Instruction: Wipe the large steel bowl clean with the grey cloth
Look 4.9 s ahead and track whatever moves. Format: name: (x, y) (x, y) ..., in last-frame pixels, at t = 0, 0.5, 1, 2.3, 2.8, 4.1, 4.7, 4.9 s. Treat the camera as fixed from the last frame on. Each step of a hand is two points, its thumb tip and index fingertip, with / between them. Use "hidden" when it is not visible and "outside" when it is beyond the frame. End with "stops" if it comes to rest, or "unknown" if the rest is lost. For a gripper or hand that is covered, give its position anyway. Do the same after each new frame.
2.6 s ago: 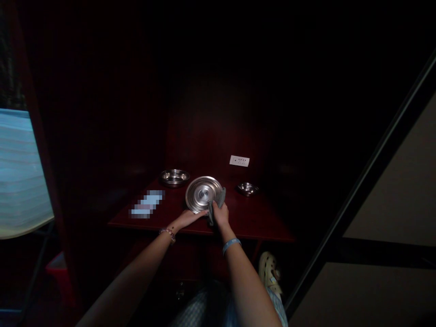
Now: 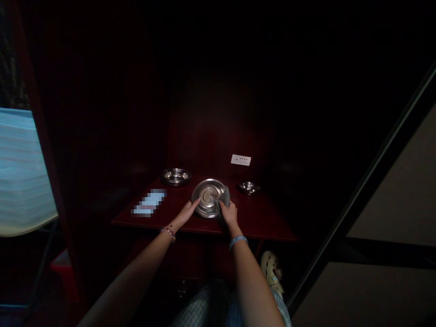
grey cloth: (223, 200) (223, 200) (224, 199) (215, 198) (209, 201) (208, 207) (217, 193) (238, 193)
right hand: (221, 201)/(222, 200) (220, 203)/(222, 204) (221, 203)/(225, 204) (219, 204)/(218, 195) (213, 209)/(212, 201) (212, 207)/(209, 203) (218, 191)/(217, 189) (243, 188)/(240, 187)

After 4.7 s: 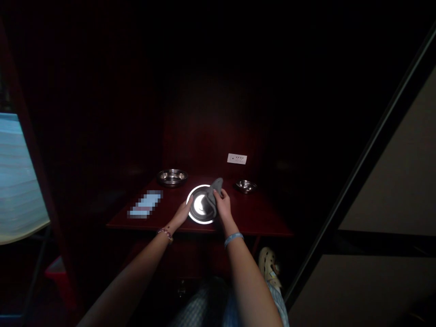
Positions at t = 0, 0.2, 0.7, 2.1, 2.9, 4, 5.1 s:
grey cloth: (214, 193) (235, 191) hidden (219, 204) stops
right hand: (215, 190)/(214, 189) (240, 186)/(236, 185) unknown

